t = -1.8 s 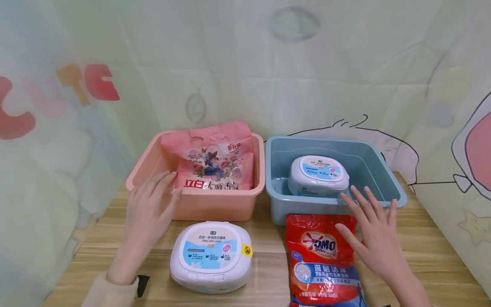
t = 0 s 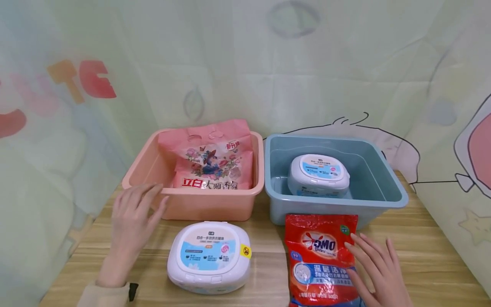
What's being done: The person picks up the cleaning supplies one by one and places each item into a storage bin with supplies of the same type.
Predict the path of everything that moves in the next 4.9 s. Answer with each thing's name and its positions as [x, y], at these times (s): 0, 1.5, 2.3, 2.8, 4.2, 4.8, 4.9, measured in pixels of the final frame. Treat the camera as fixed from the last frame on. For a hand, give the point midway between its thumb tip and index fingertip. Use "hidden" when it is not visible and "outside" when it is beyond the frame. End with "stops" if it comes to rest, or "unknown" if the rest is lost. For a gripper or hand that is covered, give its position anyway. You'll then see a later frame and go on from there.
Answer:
right hand: [333, 259] [329, 272] [325, 273] stops

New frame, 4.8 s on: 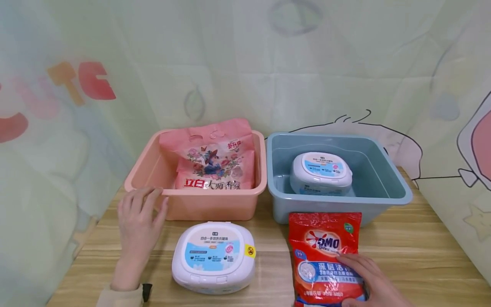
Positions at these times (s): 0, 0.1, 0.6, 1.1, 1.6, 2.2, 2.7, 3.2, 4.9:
red OMO detergent bag: [327, 260] [327, 260] [328, 264] [328, 268] [329, 271] [328, 271] [328, 271] [329, 268] [329, 262]

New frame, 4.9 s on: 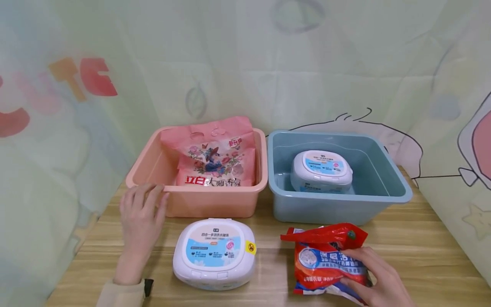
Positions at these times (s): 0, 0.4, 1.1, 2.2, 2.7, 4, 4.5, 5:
red OMO detergent bag: [328, 259] [328, 257] [331, 253] [331, 247] [330, 244] [318, 222] [310, 211] [303, 199]
right hand: [327, 265] [327, 263] [331, 261] [332, 258] [329, 254] [324, 232] [316, 220] [309, 206]

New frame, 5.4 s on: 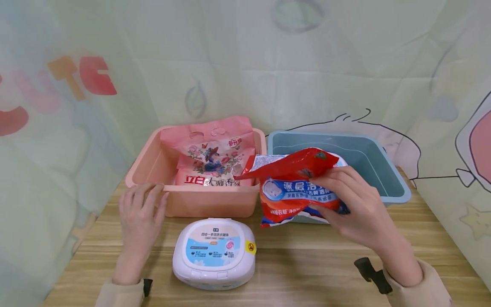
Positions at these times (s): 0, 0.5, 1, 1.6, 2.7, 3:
red OMO detergent bag: [297, 186] [291, 175] [284, 161] [270, 146] [238, 130] [228, 124]
right hand: [302, 195] [296, 183] [289, 170] [276, 155] [243, 136] [232, 131]

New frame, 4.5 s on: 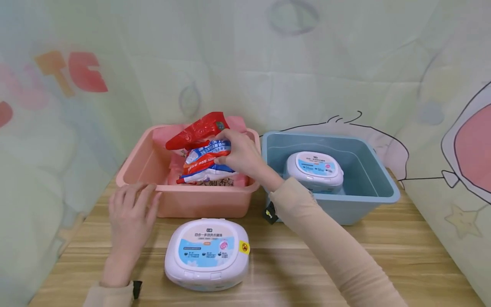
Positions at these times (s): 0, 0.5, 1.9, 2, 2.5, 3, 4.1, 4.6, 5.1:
red OMO detergent bag: [203, 150] [205, 156] [215, 167] stops
right hand: [206, 149] [205, 158] [214, 163] [215, 161] [220, 158] [223, 160] [235, 171] [244, 178] [255, 182]

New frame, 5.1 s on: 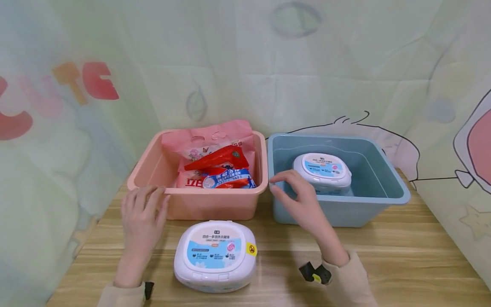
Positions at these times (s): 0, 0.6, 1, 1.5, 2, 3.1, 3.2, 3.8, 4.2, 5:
left hand: [159, 191] [159, 191] [160, 193] [167, 196] [176, 206] [203, 241] [205, 243] [209, 249] [206, 250] [190, 245]
right hand: [261, 183] [281, 196] [298, 202] [322, 199] [346, 193] [361, 197] [359, 198] [356, 202] stops

